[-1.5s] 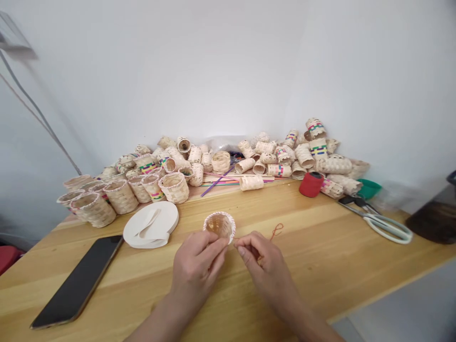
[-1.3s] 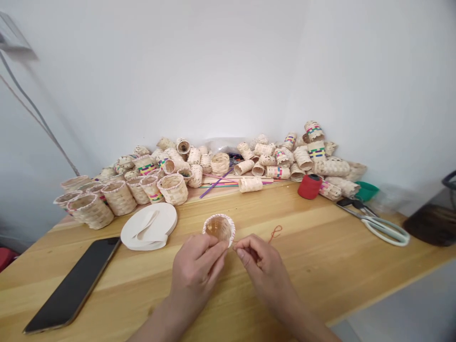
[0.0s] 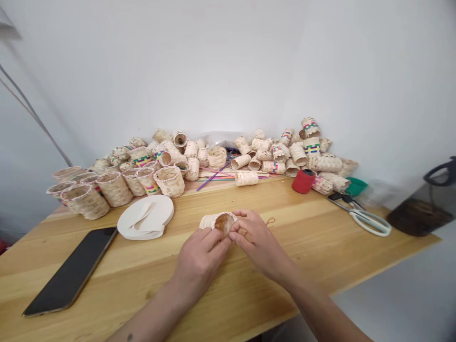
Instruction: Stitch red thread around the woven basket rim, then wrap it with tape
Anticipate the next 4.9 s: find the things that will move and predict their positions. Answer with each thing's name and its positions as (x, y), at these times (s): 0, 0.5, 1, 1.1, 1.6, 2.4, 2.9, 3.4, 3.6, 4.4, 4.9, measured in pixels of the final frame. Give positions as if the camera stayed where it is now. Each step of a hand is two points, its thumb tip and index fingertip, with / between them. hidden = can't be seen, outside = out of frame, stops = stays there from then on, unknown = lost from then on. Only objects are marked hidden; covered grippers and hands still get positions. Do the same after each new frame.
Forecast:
small woven basket: (219, 224) (205, 217) (220, 230) (225, 235) (223, 239) (222, 245) (212, 221) (216, 211) (217, 210) (228, 199) (232, 193)
needle with red thread: (269, 222) (267, 228) (265, 235) (250, 231) (234, 238) (261, 209) (221, 233) (219, 229) (218, 230) (208, 206) (212, 204)
left hand: (227, 243)/(231, 243) (210, 229)/(216, 228) (218, 232)/(224, 232) (221, 235)/(227, 235) (221, 237)/(226, 243) (217, 244)/(223, 248) (204, 228)/(211, 225) (215, 223)/(214, 230) (211, 221)/(211, 232) (175, 205)/(176, 216) (180, 206)/(184, 209)

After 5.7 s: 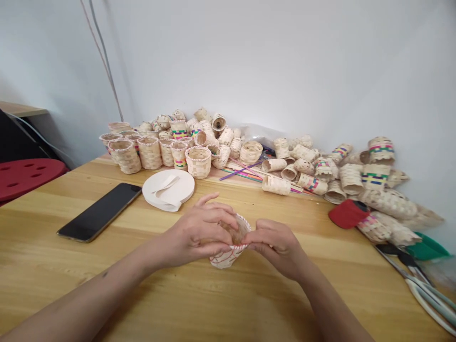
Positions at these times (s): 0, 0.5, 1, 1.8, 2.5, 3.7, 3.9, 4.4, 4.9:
small woven basket: (232, 243) (237, 240) (230, 262) (225, 285) (222, 277) (229, 238) (230, 239) (232, 236) (235, 239)
needle with red thread: (228, 255) (241, 254) (235, 271) (281, 231) (245, 237) (268, 219) (267, 219) (255, 224) (246, 244)
left hand: (231, 248)/(232, 252) (234, 255)/(238, 257) (236, 268)/(241, 270) (240, 276)/(237, 284) (237, 262)/(240, 271) (232, 249)/(237, 249) (232, 248)/(235, 251) (231, 248)/(232, 255) (231, 257)/(239, 263)
right hand: (250, 241)/(241, 245) (248, 248)/(246, 252) (249, 251)/(250, 259) (297, 201)/(292, 199) (254, 226)/(255, 237) (247, 242)/(242, 244) (246, 245)/(244, 247) (265, 232)/(253, 220) (255, 239)/(244, 251)

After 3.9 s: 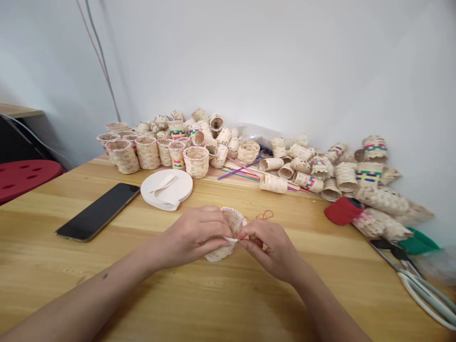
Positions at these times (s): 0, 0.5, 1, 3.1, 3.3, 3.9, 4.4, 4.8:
needle with red thread: (264, 216) (251, 220) (243, 240) hidden (317, 269) (309, 258) (303, 249) (295, 240)
left hand: (229, 244)/(233, 247) (228, 244)/(229, 251) (228, 253)/(236, 258) (226, 223)/(224, 229) (229, 230)/(229, 235) (228, 231)/(229, 237) stops
right hand: (243, 241)/(241, 243) (261, 228)/(249, 217) (252, 235)/(241, 247) unknown

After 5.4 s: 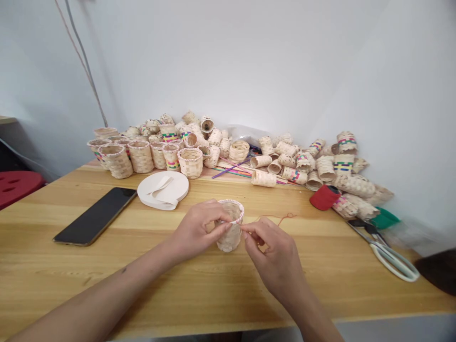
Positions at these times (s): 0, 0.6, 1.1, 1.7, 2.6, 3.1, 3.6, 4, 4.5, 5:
small woven basket: (230, 226) (226, 208) (225, 205) (228, 212) (227, 217) (204, 193) (215, 197) (214, 196) (221, 217) (234, 216)
needle with red thread: (284, 219) (276, 218) (279, 217) (285, 213) (239, 213) (257, 221) (278, 230) (273, 210) (256, 217) (263, 211)
left hand: (230, 223)/(233, 229) (229, 226)/(234, 227) (229, 221)/(231, 222) (234, 229)/(235, 231) (240, 231)/(236, 237) (210, 201)/(208, 207) (220, 206)/(221, 209) (219, 207)/(222, 208) (223, 211)/(227, 214) (221, 216)/(226, 207)
right hand: (248, 234)/(240, 237) (245, 230)/(239, 238) (241, 226)/(239, 219) (248, 216)/(241, 215) (238, 182)/(235, 191) unknown

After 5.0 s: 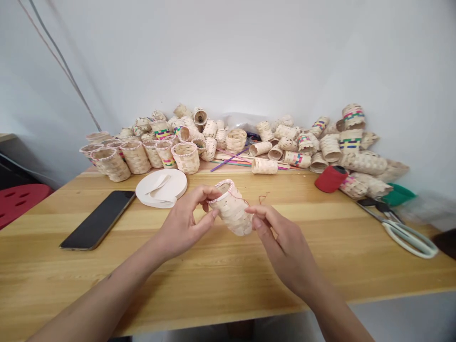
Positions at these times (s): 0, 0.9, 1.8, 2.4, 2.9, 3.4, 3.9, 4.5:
small woven basket: (231, 208) (228, 221) (227, 222) (223, 203) (225, 204) stops
needle with red thread: (261, 200) (264, 201) (265, 202) (265, 203) (265, 202) (245, 212) (265, 198) (258, 200)
left hand: (217, 210)/(222, 200) (223, 212)/(225, 216) (225, 215)/(231, 217) (226, 219)/(230, 219) stops
right hand: (258, 219)/(246, 210) (247, 222)/(243, 224) (241, 219)/(234, 217) (243, 222)/(237, 225) (242, 220)/(238, 226) (246, 216)/(247, 210) (245, 218)/(244, 227) (246, 223)/(247, 235)

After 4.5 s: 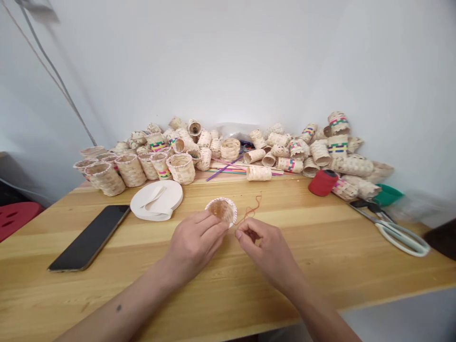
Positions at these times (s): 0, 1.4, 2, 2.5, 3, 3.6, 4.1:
small woven basket: (222, 213) (222, 215) (199, 201) (181, 201) (224, 231) (225, 231) (221, 229)
needle with red thread: (252, 208) (235, 214) hidden hidden (278, 230) (288, 220) (286, 219)
left hand: (223, 230)/(227, 230) (231, 238)/(239, 237) (208, 211)/(208, 215) (181, 195)/(185, 196) (214, 220)/(222, 217) (217, 223)/(222, 227) (220, 226)/(226, 229)
right hand: (241, 232)/(243, 244) (230, 209)/(229, 222) unknown

